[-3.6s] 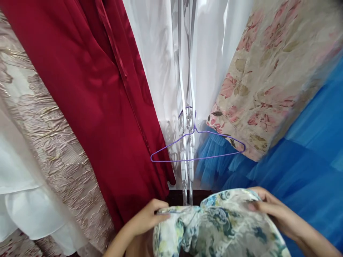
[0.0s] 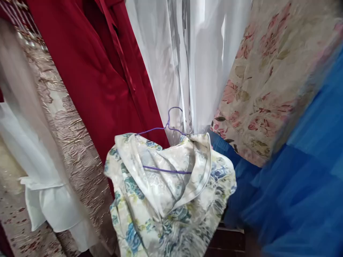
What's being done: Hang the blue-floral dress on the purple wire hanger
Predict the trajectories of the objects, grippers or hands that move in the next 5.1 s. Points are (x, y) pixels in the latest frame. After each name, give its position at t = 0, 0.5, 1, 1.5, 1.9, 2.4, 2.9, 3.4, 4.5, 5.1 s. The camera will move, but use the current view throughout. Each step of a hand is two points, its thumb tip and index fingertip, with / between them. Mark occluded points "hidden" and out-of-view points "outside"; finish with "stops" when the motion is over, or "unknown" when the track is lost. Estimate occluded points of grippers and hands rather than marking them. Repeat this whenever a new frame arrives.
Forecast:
blue-floral white dress: hidden hidden (177, 205) (183, 194) (182, 192) (177, 192) (179, 199) (181, 171) (252, 239) (193, 187)

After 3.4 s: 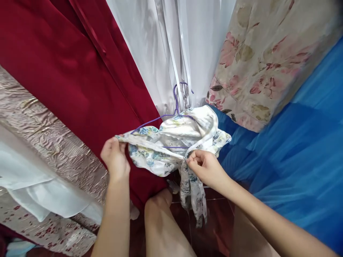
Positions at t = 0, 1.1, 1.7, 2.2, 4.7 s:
blue-floral white dress: (180, 146) (247, 191) (193, 160) (196, 156) (192, 165)
left hand: (120, 137)/(121, 139) (202, 192)/(200, 194) (142, 144)/(146, 144) (153, 124)/(147, 109) (188, 194)/(181, 188)

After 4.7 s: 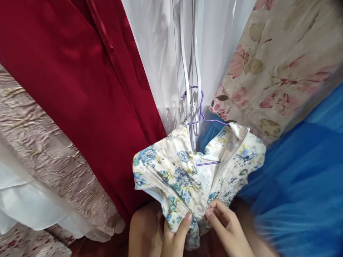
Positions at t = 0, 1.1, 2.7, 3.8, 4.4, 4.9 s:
blue-floral white dress: (193, 178) (193, 175) (212, 177) (221, 232) (223, 194) (214, 182)
left hand: (187, 213)/(179, 203) (205, 219)/(208, 230) (165, 165)/(169, 168) (207, 227)/(207, 222) (202, 211)/(205, 213) (173, 207)/(181, 194)
right hand: (207, 208)/(208, 219) (210, 145)/(223, 163) (212, 218)/(212, 218) (236, 209)/(238, 207) (251, 124)/(248, 122) (237, 136)/(235, 134)

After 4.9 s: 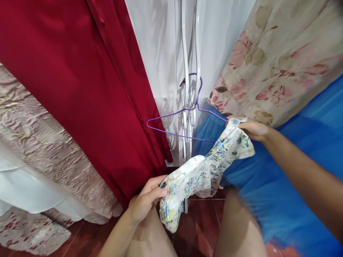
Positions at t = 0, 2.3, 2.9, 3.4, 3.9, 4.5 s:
blue-floral white dress: (206, 170) hidden (173, 179) (171, 174) (173, 172) (173, 175)
purple wire hanger: (194, 121) hidden (185, 123) stops

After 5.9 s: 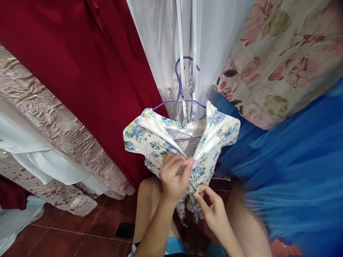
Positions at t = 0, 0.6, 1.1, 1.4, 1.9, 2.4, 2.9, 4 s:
blue-floral white dress: (182, 148) (187, 150) (178, 151) (177, 146) (194, 160) (186, 208) (224, 188) (190, 143)
left hand: (193, 162)/(194, 166) (192, 114)/(192, 115) (177, 128)/(191, 123) (155, 105)/(159, 96) (142, 139)/(137, 141) (190, 166)/(191, 173) (197, 193)/(195, 194) (141, 109)/(145, 107)
right hand: (196, 195)/(196, 199) (203, 178)/(201, 181) (183, 126)/(183, 136) (185, 133)/(187, 141) (195, 167)/(199, 173) unknown

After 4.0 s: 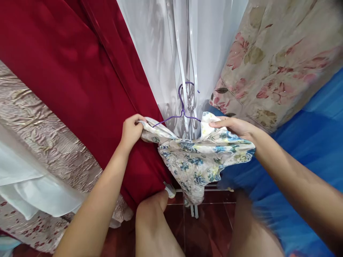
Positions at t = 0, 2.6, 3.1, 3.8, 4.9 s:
blue-floral white dress: (196, 157) (192, 169) (204, 157) (192, 163) (203, 155)
left hand: (144, 126)/(148, 123) (176, 204)/(178, 193) (205, 202)/(205, 198) (206, 206)/(208, 213) (146, 141)/(146, 145)
right hand: (209, 127)/(203, 126) (204, 194)/(204, 197) (208, 200)/(214, 214) (206, 124)/(206, 133) (198, 174)/(206, 184)

